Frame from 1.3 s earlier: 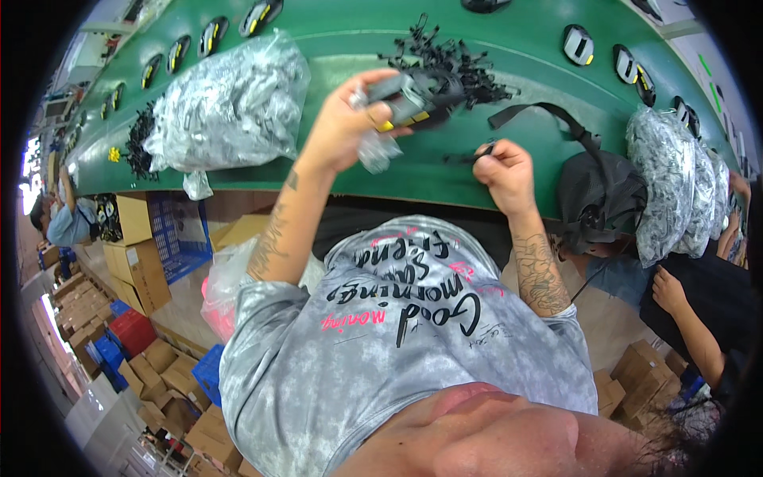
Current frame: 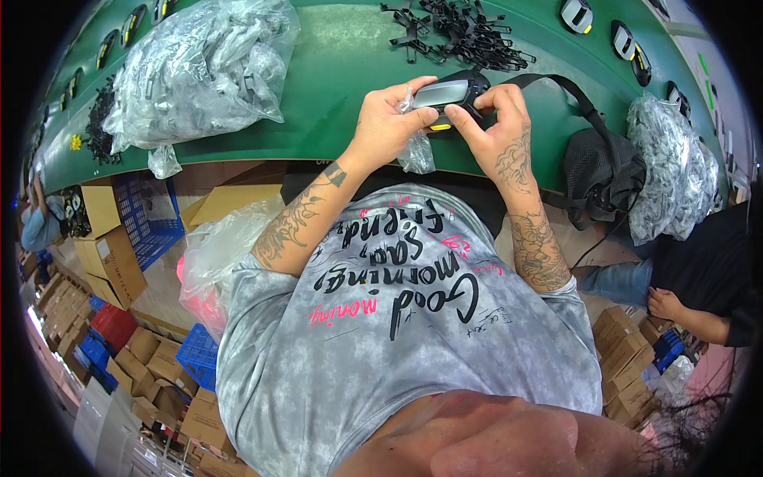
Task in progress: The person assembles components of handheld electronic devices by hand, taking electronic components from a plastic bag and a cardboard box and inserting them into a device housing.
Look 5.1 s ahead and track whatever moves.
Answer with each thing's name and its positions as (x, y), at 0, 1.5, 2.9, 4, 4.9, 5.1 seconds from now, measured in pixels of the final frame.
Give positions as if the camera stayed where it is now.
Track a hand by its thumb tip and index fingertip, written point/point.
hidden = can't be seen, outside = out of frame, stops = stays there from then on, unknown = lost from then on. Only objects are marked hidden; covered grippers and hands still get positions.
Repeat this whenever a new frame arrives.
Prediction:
black and silver mouse housing: (451, 98) (453, 116) outside stops
small crumpled clear plastic bag: (415, 148) (421, 144) (261, 72) (453, 108) (457, 107) (450, 104)
left hand: (438, 112)/(435, 84) (438, 141)/(437, 86) (234, 70)/(239, 53) (429, 113)/(433, 116) (432, 130)/(414, 128) (429, 129)/(408, 128)
right hand: (455, 108)/(477, 104) (462, 106)/(461, 102) (476, 114)/(477, 104) (487, 92)/(487, 71) (526, 98)/(501, 79) (487, 110)/(478, 89)

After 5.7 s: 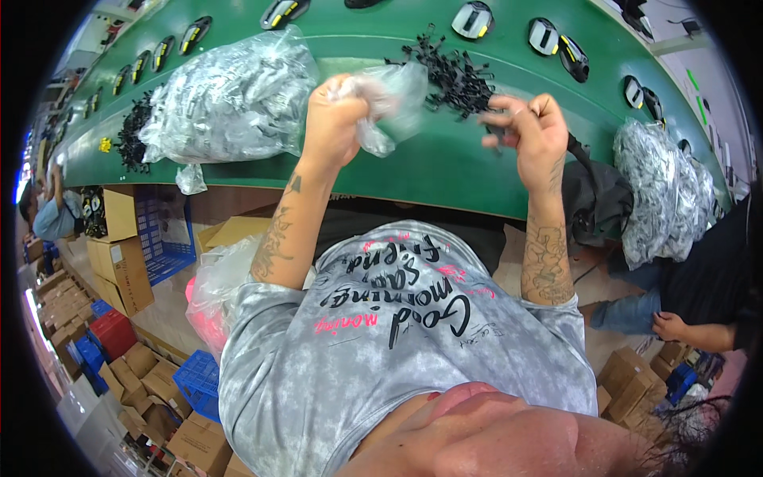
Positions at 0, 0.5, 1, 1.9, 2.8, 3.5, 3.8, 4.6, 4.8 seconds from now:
black and silver mouse housing: (364, 2) outside outside (448, 145) (452, 145) (451, 140) (450, 146) (349, 25) (325, 2)
black and silver mouse housing: (473, 20) (473, 20) (473, 20) (473, 20) (473, 20) (473, 20) (473, 20) (473, 20) (404, 5)
small crumpled clear plastic bag: (384, 105) hidden hidden (408, 181) (414, 182) (410, 175) (417, 183) (398, 55) (392, 28)
small black plastic clip: (496, 131) (457, 161) (457, 156) (459, 134) hidden hidden hidden hidden hidden
left hand: (371, 88)/(369, 82) outside outside (434, 155)/(430, 154) (431, 149)/(431, 149) (421, 133)/(428, 139) (437, 160)/(432, 132) outside (414, 11)/(391, 15)
right hand: (522, 97)/(523, 113) (444, 177)/(473, 157) (467, 166)/(467, 152) (462, 141)/(469, 120) (447, 156)/(483, 124) (451, 156)/(470, 113) (471, 133)/(467, 125) (478, 152)/(482, 142) (426, 121)/(420, 101)

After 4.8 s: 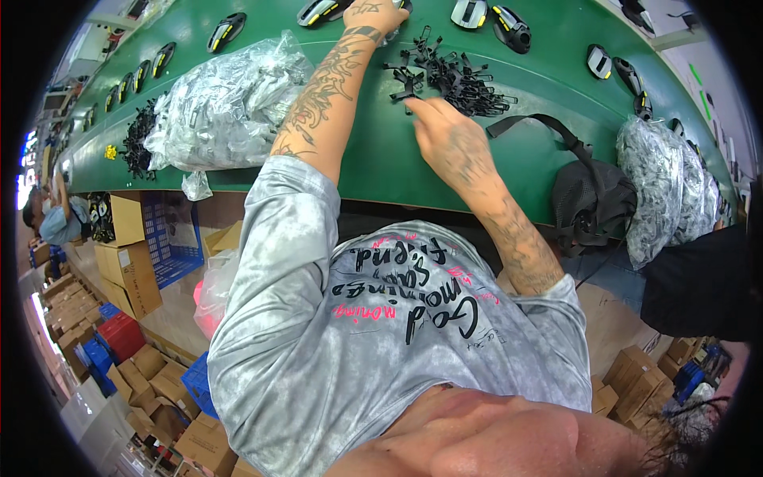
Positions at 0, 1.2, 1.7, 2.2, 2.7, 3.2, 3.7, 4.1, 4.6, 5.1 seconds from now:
black and silver mouse housing: (395, 12) (407, 128) (409, 132) (411, 131) (419, 135) (411, 132) (404, 129) (409, 132) (412, 111) hidden
small crumpled clear plastic bag: (390, 32) (382, 166) (384, 168) (386, 167) (386, 174) (383, 171) (383, 170) (383, 170) (393, 123) hidden
small black plastic clip: (407, 92) (433, 123) (425, 133) hidden hidden hidden hidden hidden hidden hidden
left hand: (410, 15)/(388, 20) (403, 147)/(398, 110) (399, 146)/(405, 127) (402, 139)/(400, 123) (402, 147)/(403, 129) (393, 136)/(400, 124) (391, 135)/(394, 121) (389, 135)/(395, 120) (405, 130)/(392, 81) outside
right hand: (425, 126)/(418, 106) (433, 125)/(431, 119) (426, 130)/(438, 137) (417, 138)/(441, 127) (406, 148)/(432, 118) (402, 144)/(428, 107) (401, 135)/(424, 96) (422, 127)/(430, 101) (453, 114)/(448, 111) (461, 146)/(466, 135)

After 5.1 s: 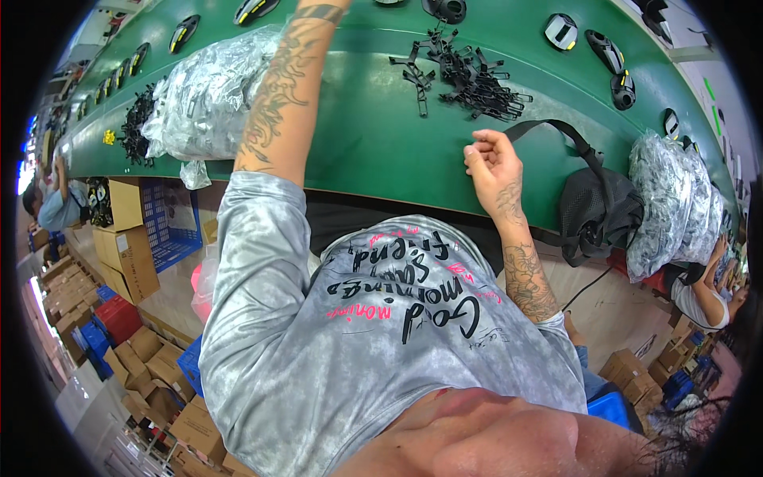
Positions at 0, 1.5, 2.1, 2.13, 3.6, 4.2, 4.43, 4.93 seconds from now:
black and silver mouse housing: (389, 1) (449, 138) (449, 140) (449, 140) (428, 76) hidden hidden hidden
black and silver mouse housing: (445, 7) (445, 7) (445, 7) (445, 7) (445, 7) (385, 0) outside (405, 123)
small crumpled clear plastic bag: hidden (399, 172) (401, 174) (401, 174) (395, 97) (355, 49) (344, 37) (358, 161)
small black plastic clip: (422, 98) (449, 150) (448, 150) (448, 150) hidden hidden hidden hidden
small black plastic clip: hidden (397, 74) (397, 74) (397, 74) (397, 74) (397, 74) (394, 71) (455, 93)
left hand: outside (422, 159)/(428, 126) (425, 160)/(431, 128) (427, 160)/(431, 127) (398, 93)/(385, 49) outside outside (371, 149)/(372, 99)
right hand: (466, 145)/(472, 133) (454, 143)/(464, 137) (452, 143)/(469, 142) (453, 143)/(470, 143) (491, 110)/(478, 104) (449, 133)/(452, 114) (389, 86)/(400, 64) (453, 81)/(459, 72)

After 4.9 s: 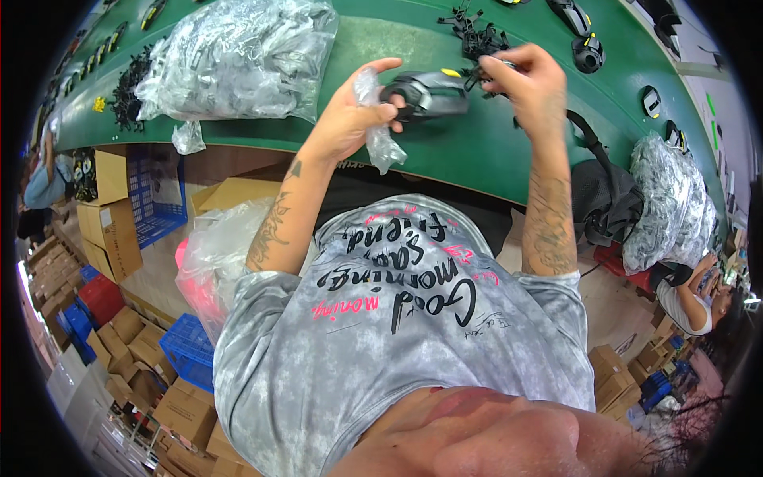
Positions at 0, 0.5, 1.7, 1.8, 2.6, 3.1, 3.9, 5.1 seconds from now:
black and silver mouse housing: (427, 95) (459, 111) (447, 103) (447, 103) (457, 115) (459, 120) (478, 3) hidden
small crumpled clear plastic bag: (378, 125) (412, 126) (394, 103) (395, 104) (393, 119) (395, 112) hidden hidden
small black plastic clip: (486, 72) (505, 112) (463, 102) (463, 102) hidden hidden hidden hidden
left hand: (395, 113)/(400, 66) (444, 114)/(444, 89) (417, 87)/(439, 106) (419, 88)/(440, 106) (430, 118)/(428, 119) (426, 114)/(427, 118) (208, 277)/(208, 275) outside
right hand: (485, 60)/(491, 53) (502, 114)/(499, 104) (465, 111)/(467, 90) (466, 111)/(469, 91) (455, 120)/(489, 100) (447, 132)/(474, 97) (494, 8)/(481, 0) (492, 17)/(489, 9)

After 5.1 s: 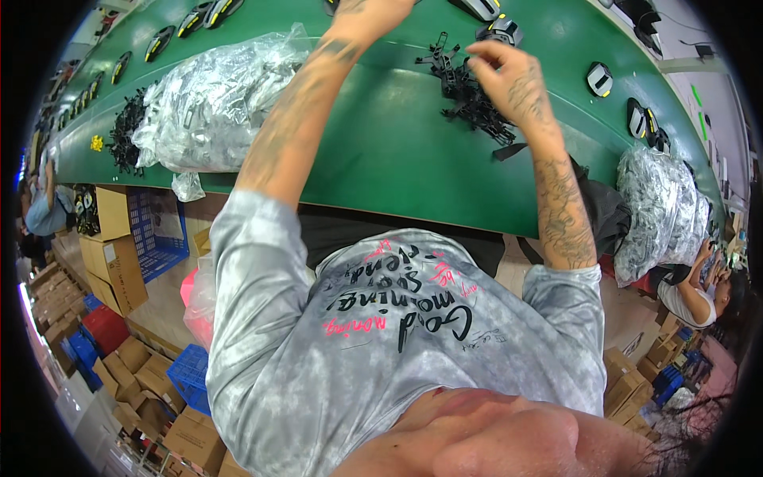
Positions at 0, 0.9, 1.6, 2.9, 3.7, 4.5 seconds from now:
black and silver mouse housing: hidden (404, 147) (435, 150) (457, 163) (464, 80) hidden
small black plastic clip: hidden (440, 72) (459, 150) hidden hidden hidden
left hand: outside (393, 158)/(400, 124) (416, 151)/(423, 126) (441, 173)/(446, 139) (436, 89)/(441, 45) outside
right hand: (478, 56)/(475, 47) (456, 84)/(436, 61) (459, 169)/(455, 156) (450, 172)/(480, 136) (520, 117)/(509, 101) (437, 52)/(451, 42)

